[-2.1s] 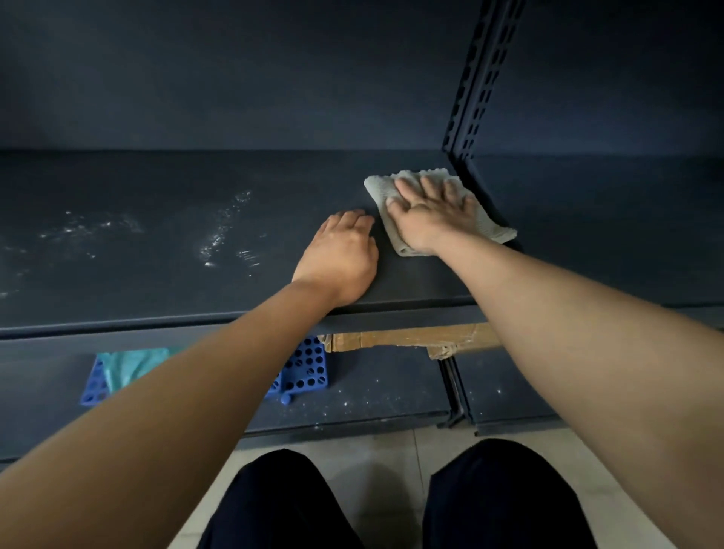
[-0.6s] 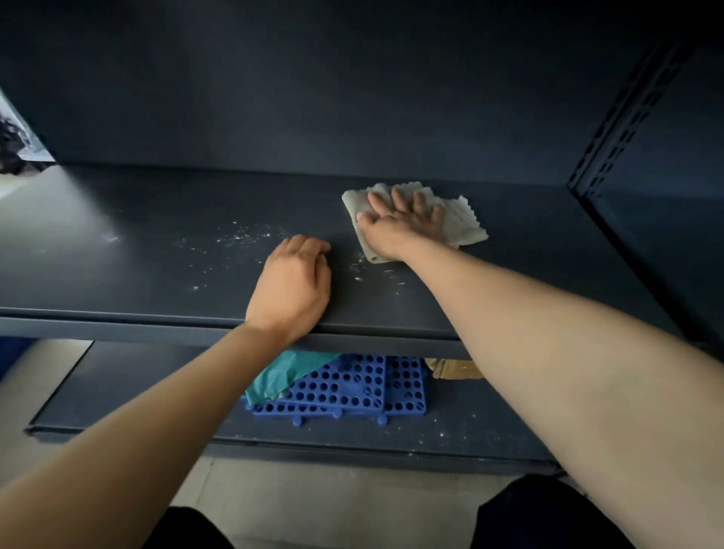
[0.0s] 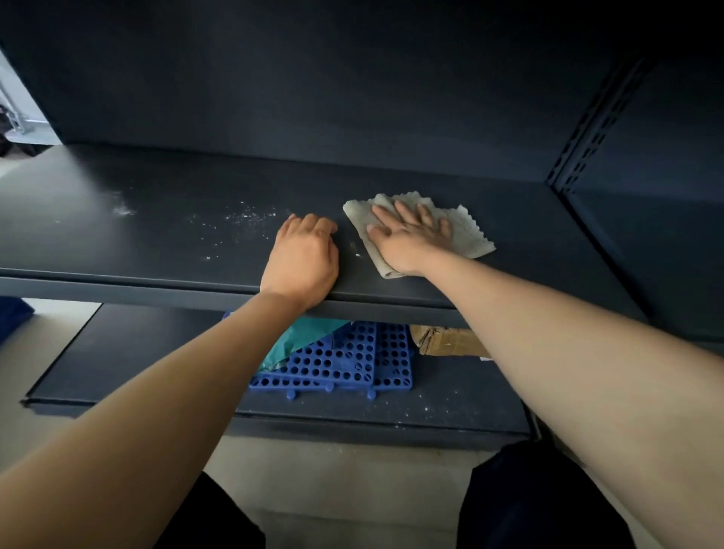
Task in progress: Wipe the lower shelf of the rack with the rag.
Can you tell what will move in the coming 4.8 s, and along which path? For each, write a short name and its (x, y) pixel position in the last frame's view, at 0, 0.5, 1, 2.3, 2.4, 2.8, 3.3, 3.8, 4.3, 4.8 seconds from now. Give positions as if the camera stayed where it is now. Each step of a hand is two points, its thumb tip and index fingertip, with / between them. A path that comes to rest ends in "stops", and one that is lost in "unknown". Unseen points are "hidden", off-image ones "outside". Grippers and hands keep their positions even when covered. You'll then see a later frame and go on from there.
beige rag: (415, 232) (361, 243) (383, 245) (297, 219) (299, 220) (326, 242) (322, 244) (335, 249) (331, 241) (276, 207)
left hand: (322, 238)/(328, 228) (282, 241)/(290, 229) (284, 241)/(290, 229) (198, 223)/(210, 217) (201, 226)/(214, 219) (211, 239)/(223, 231) (212, 238)/(219, 233) (228, 238)/(226, 231) (227, 234)/(235, 232) (177, 225)/(192, 220)
right hand: (374, 223)/(378, 202) (312, 233)/(325, 207) (340, 234)/(349, 209) (249, 209)/(263, 186) (252, 211)/(265, 189) (280, 231)/(294, 204) (275, 228)/(294, 201) (291, 228)/(313, 203) (285, 222)/(305, 197) (233, 196)/(239, 176)

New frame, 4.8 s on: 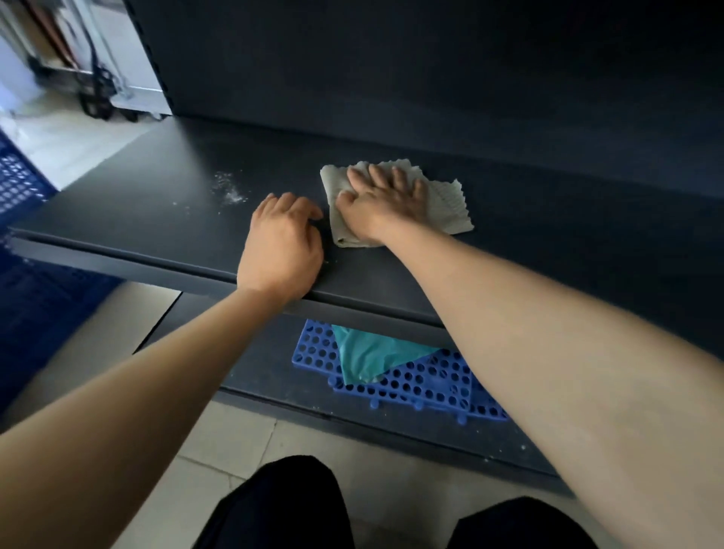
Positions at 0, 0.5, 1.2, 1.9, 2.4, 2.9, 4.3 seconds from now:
beige rag: (393, 204) (394, 204) (336, 224) (367, 246) (301, 203) (283, 203) (268, 196)
left hand: (300, 223)/(311, 216) (304, 226)/(311, 220) (212, 231)/(237, 218) (213, 227)/(235, 218) (149, 195)/(172, 194) (138, 192)/(162, 196) (146, 193)/(176, 190)
right hand: (350, 189)/(354, 165) (351, 190)/(353, 167) (278, 207)/(296, 181) (314, 218)/(347, 194) (249, 180)/(281, 159) (237, 183)/(254, 162) (216, 188)/(216, 167)

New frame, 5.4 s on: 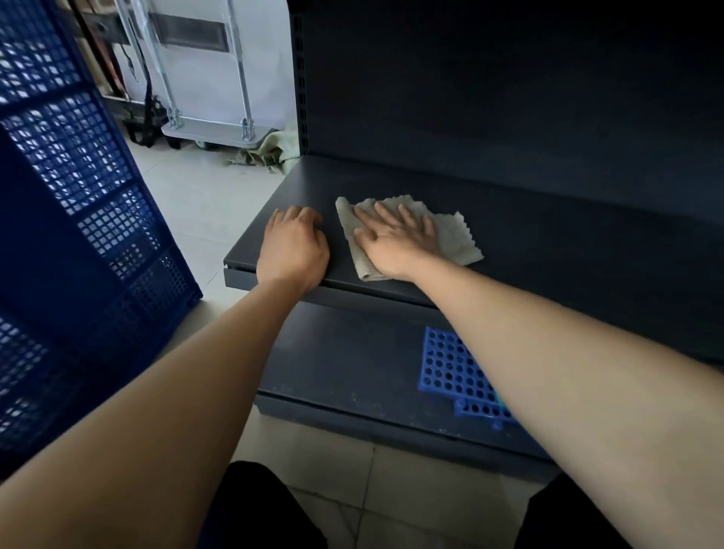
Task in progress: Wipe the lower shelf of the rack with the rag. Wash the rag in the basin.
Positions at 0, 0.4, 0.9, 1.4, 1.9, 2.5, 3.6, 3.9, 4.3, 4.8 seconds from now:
beige rag: (405, 237) (400, 244) (355, 203) (348, 204) (318, 237) (388, 251) outside outside outside hidden
left hand: (310, 228)/(315, 221) (304, 229)/(311, 225) (275, 217)/(283, 208) (272, 213)/(280, 208) (198, 256)/(215, 238) (313, 264)/(319, 259) (603, 290)/(606, 286) (715, 310)/outside outside unknown
right hand: (358, 226)/(358, 204) (350, 230)/(357, 206) (315, 190)/(319, 171) (307, 194)/(307, 175) (263, 226)/(271, 203) (341, 240)/(341, 215) (710, 321)/(698, 282) outside outside unknown

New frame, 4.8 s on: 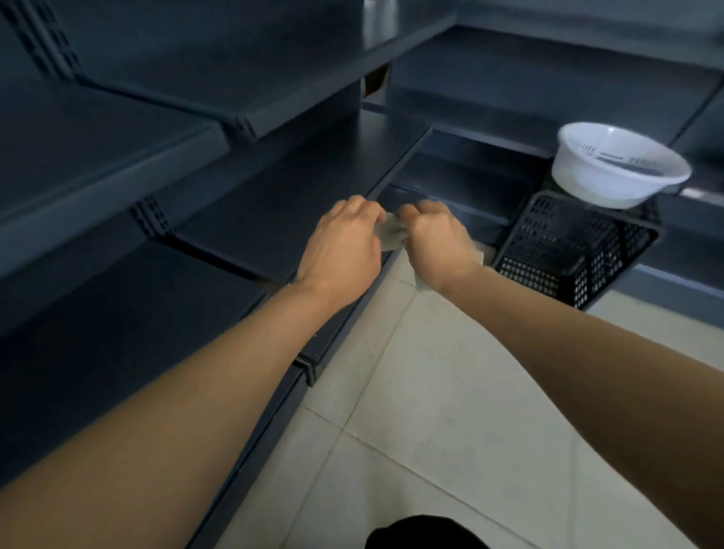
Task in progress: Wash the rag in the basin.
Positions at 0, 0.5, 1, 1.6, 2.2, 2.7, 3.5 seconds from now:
beige rag: (398, 235) outside hidden hidden hidden outside (639, 102)
left hand: (363, 227)/(378, 216) outside unknown
right hand: (421, 235)/(406, 211) outside unknown

